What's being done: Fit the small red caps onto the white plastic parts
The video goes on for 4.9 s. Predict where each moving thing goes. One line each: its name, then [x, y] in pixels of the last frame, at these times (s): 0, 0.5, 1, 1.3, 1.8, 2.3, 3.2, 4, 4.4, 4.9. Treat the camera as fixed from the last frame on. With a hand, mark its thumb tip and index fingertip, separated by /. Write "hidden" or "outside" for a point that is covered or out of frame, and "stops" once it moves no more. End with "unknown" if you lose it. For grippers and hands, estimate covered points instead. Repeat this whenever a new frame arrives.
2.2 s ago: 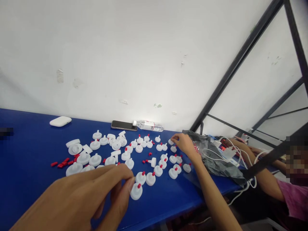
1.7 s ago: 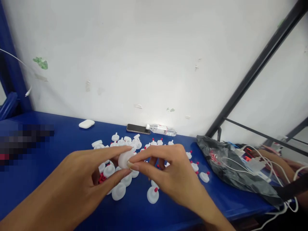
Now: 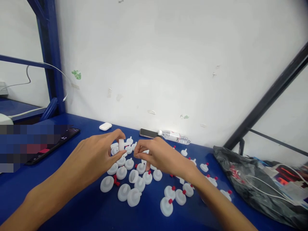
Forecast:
white plastic spouted part: [122, 145] [129, 150] [130, 148] [131, 148] [136, 149] [141, 156] hidden [192, 156] stops
white plastic spouted part: hidden hidden hidden hidden hidden hidden hidden [122, 156] [122, 160] [118, 147]
left hand: [125, 149]/[121, 142] [132, 156]/[130, 146] [132, 153]/[130, 145] [132, 152]/[131, 140] [132, 148]/[135, 142] [136, 152]/[142, 147] [130, 160]/[132, 148] [122, 163]/[122, 169] [130, 156]/[128, 161] [127, 144]/[122, 149]
right hand: [136, 156]/[136, 160] [135, 154]/[139, 149] [138, 151]/[141, 146] [137, 149]/[143, 143] [128, 155]/[121, 134] [126, 172]/[133, 140] [171, 130]/[171, 131] [185, 154]/[187, 153] [180, 143]/[183, 140] [124, 171]/[126, 166]

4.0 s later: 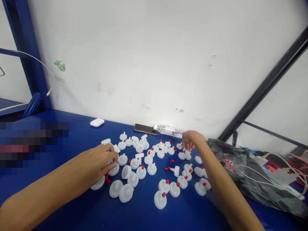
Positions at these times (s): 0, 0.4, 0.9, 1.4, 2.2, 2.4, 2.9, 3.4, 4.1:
white plastic spouted part: [114, 153] [111, 157] [106, 143] [105, 142] [104, 141] [103, 140] [104, 142] [106, 141] [118, 145]
left hand: [114, 160]/[114, 166] [121, 152]/[119, 158] [116, 139]/[112, 145] [112, 135]/[102, 152] [115, 137]/[101, 148] [114, 136]/[103, 146] [115, 137]/[102, 148] [117, 138]/[107, 143] [127, 151]/[123, 139]
right hand: [180, 148]/[182, 147] [175, 136]/[177, 134] [113, 168]/[116, 163] [106, 186]/[99, 186] [114, 195]/[107, 197] [112, 193]/[106, 194] [111, 181]/[112, 176] [129, 172]/[118, 167] [125, 131]/[123, 132]

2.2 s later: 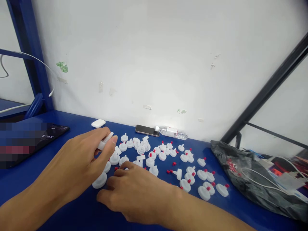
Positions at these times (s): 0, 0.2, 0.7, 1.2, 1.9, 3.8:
white plastic spouted part: [104, 142] [104, 142] [104, 144] [107, 143] [119, 147] hidden
left hand: [116, 138]/[102, 150] [115, 138]/[104, 148] [116, 139]/[103, 150] [118, 140]/[108, 144] [128, 154]/[125, 141] [128, 151]/[132, 143]
right hand: [114, 199]/[108, 201] [112, 196]/[106, 198] [111, 184]/[113, 179] [130, 175]/[119, 169] [126, 132]/[124, 133] [115, 157]/[111, 154]

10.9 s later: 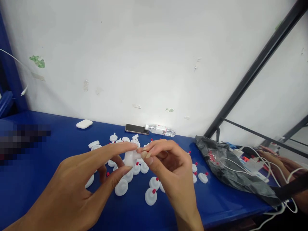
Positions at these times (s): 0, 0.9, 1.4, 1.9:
white plastic spouted part: [130, 158] [140, 174] [146, 163] [183, 145]
small red cap: [143, 155] [153, 177] [149, 167] hidden
left hand: [130, 166]/[132, 146] [129, 183]/[142, 168] unknown
right hand: [144, 157]/[149, 157] [149, 191]/[123, 153] [138, 175]/[134, 154] [184, 139]/[184, 141]

